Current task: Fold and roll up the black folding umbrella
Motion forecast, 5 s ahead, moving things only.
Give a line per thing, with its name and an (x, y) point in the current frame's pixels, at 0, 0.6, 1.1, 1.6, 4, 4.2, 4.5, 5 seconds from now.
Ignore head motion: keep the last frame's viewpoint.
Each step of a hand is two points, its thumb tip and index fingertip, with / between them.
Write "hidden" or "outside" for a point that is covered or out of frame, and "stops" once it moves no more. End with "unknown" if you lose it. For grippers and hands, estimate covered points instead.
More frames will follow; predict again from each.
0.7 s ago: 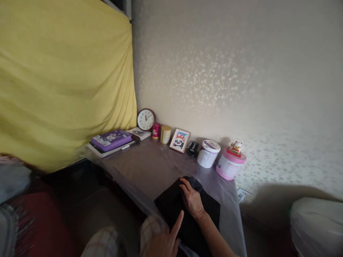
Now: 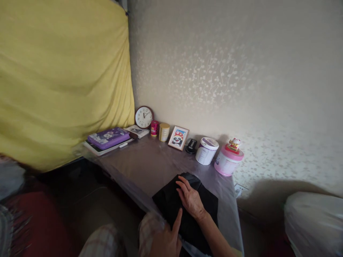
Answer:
black folding umbrella: (184, 210) (185, 209) (185, 207) (186, 205) (187, 202) (188, 211) stops
left hand: (173, 240)/(180, 211) (173, 239)/(177, 209) (173, 240)/(177, 210) (171, 239)/(177, 210) (172, 235)/(175, 207) (173, 231)/(173, 207) stops
right hand: (180, 190)/(176, 183) (190, 183)/(187, 178) (191, 174)/(189, 177) (198, 172)/(195, 176) (216, 193)/(214, 188) (224, 218)/(220, 206) (221, 229)/(214, 212) (217, 226)/(209, 222)

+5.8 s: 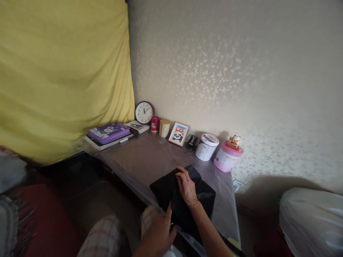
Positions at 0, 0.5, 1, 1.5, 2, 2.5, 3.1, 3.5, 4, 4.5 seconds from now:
black folding umbrella: (181, 202) (180, 199) (182, 197) (183, 199) (185, 199) (185, 199) (184, 199) (183, 200) (180, 200) (178, 192)
right hand: (179, 177)/(176, 175) (175, 177)/(172, 176) (187, 190)/(183, 187) (186, 177)/(183, 173) (210, 179)/(206, 176) (217, 208)/(207, 197) (212, 200)/(209, 199) (192, 176)/(190, 175) (180, 176)/(177, 175) (177, 191)/(175, 189)

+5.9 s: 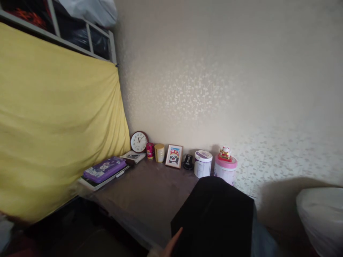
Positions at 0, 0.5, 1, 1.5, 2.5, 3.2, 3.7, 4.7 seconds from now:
black folding umbrella: hidden (198, 226) (192, 235) (190, 241) (186, 240) (186, 239) (187, 227) (187, 240)

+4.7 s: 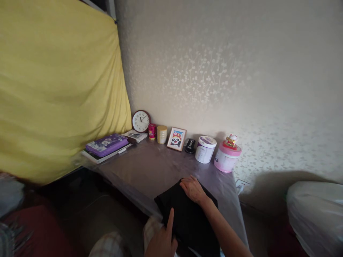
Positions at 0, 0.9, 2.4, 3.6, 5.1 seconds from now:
black folding umbrella: (186, 213) (188, 212) (182, 212) (182, 206) (186, 210)
right hand: (181, 184)/(179, 186) (218, 230)/(204, 223) (176, 187)/(173, 186) (178, 199)/(174, 198) (220, 214)/(213, 205)

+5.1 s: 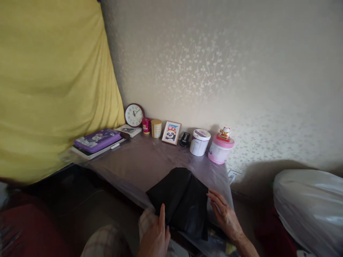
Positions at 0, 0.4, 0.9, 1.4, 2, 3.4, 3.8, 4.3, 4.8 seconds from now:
black folding umbrella: (181, 200) (181, 200) (178, 200) (174, 200) (174, 200) (178, 192) (176, 199) (178, 198) (177, 197)
left hand: (163, 227)/(163, 205) (163, 225)/(163, 205) (164, 226)/(163, 205) (164, 226)/(164, 206) (165, 226)/(171, 204) (165, 228)/(167, 214) (165, 227)/(166, 203) (165, 225)/(165, 202) (163, 223)/(164, 201)
right hand: (213, 202)/(206, 194) (208, 216)/(199, 211) (190, 191)/(184, 188) (169, 180)/(165, 179) (166, 181)/(163, 181) (153, 210)/(153, 214) (170, 181)/(168, 182) (197, 176)/(193, 172) (206, 207)/(197, 199)

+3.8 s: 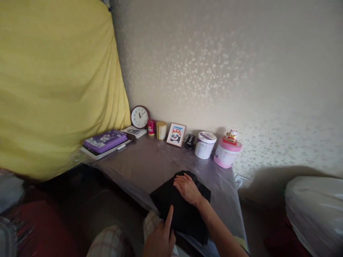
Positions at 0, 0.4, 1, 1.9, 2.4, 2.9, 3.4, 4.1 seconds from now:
black folding umbrella: (181, 203) (182, 202) (182, 201) (178, 202) (176, 203) (175, 202) (175, 197) (176, 200)
left hand: (169, 231)/(171, 207) (170, 230)/(170, 206) (168, 227)/(169, 205) (168, 225)/(167, 206) (165, 225)/(161, 206) (166, 227)/(170, 204) (167, 227)/(167, 204) (166, 227)/(166, 204)
right hand: (175, 184)/(172, 185) (202, 180)/(198, 176) (212, 213)/(203, 204) (179, 184)/(173, 182) (168, 183)/(165, 183) (166, 183)/(164, 185) (172, 194)/(168, 194) (174, 176)/(172, 172)

